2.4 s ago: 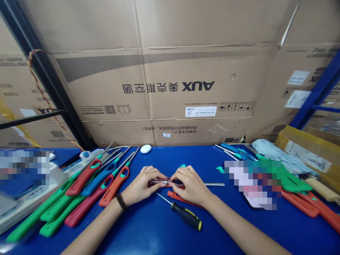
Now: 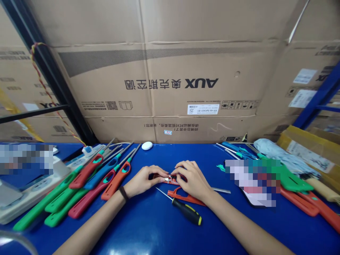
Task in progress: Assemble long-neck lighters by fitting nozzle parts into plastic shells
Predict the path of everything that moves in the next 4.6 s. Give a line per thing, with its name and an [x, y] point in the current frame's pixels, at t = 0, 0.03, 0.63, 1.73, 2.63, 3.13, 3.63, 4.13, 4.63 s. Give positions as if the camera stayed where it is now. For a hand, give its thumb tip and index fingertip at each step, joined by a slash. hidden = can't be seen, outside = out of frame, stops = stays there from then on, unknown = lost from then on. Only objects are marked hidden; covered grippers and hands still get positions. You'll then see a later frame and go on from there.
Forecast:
orange lighter shell cover: [186, 198] [186, 198] [186, 198] [186, 198] [186, 198] [191, 186] [186, 171] [163, 158] [163, 160]
left hand: [166, 179]/[170, 178] [166, 180]/[170, 178] [160, 174]/[162, 172] [161, 179]/[162, 177] [165, 178]/[166, 174] [160, 169]/[163, 167] [182, 186]/[185, 164] [162, 161]/[163, 156] [171, 180]/[174, 168]
right hand: [178, 174]/[173, 175] [179, 174]/[173, 175] [174, 182]/[172, 180] [173, 183]/[169, 180] [191, 168]/[188, 167] [191, 188]/[187, 188] [191, 156]/[196, 155] [189, 165]/[189, 161] [186, 168]/[184, 170]

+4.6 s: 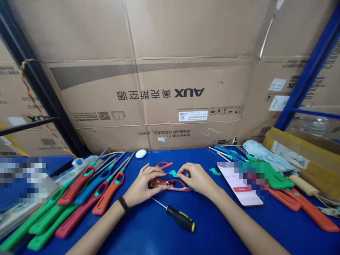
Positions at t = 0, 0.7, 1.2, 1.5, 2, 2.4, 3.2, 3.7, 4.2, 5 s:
green plastic trigger piece: [174, 174] [176, 182] [176, 183] [175, 182] [174, 182] [174, 181] [174, 184] stops
left hand: [165, 187]/[167, 175] [167, 190]/[170, 179] [163, 188]/[169, 180] [163, 188]/[169, 180] [164, 188]/[169, 180] [164, 189]/[170, 184] [163, 190]/[173, 188] stops
right hand: [179, 174]/[178, 176] [183, 181]/[182, 184] [183, 183]/[181, 185] [183, 182]/[181, 183] [181, 181]/[179, 183] [180, 182]/[179, 184] [181, 185]/[180, 189] [179, 185]/[179, 190] [178, 184]/[176, 182] [179, 195]/[173, 186]

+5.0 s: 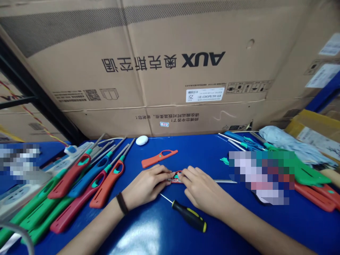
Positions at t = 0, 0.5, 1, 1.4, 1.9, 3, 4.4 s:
orange lighter shell cover: [158, 158] [158, 158] [158, 158] [160, 157] [153, 157] [167, 162] [170, 171]
left hand: [169, 183]/[177, 180] [168, 184]/[178, 178] [168, 182]/[178, 177] [157, 165]/[160, 156] [149, 165]/[151, 159] [161, 167]/[161, 163] [168, 175]/[163, 171]
right hand: [186, 188]/[178, 178] [192, 176]/[178, 171] [183, 183]/[174, 175] [186, 183]/[177, 177] [200, 164]/[184, 159] [187, 183]/[192, 177] [185, 182]/[183, 183]

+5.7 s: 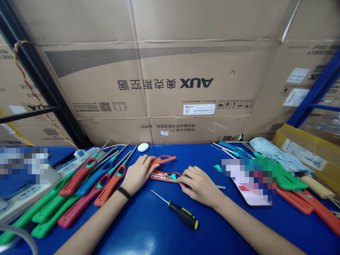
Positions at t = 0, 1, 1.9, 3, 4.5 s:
open orange lighter body with metal nozzle: [169, 177] [172, 180] [174, 179] stops
left hand: [157, 165]/[156, 159] [173, 181]/[173, 181] [171, 180]/[172, 183] [173, 177]/[175, 177] [173, 178]/[175, 178]
right hand: [181, 183]/[178, 182] [182, 182]/[179, 182] [182, 182]/[179, 178] [185, 177]/[180, 177] [189, 183]/[187, 183]

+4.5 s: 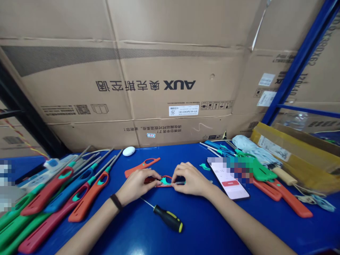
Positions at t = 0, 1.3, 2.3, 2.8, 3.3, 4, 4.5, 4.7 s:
orange lighter shell cover: [142, 166] [144, 164] [150, 161] [157, 176] [157, 174] [158, 173] [160, 171] [158, 174]
left hand: [160, 181]/[162, 181] [147, 170]/[146, 160] [144, 165]/[147, 161] [154, 182]/[158, 171] [152, 177]/[156, 176] [150, 178]/[153, 166] stops
right hand: [175, 185]/[174, 185] [174, 183]/[171, 185] [177, 167]/[173, 157] [174, 183]/[172, 177] [173, 186]/[171, 183] [172, 179]/[170, 177] stops

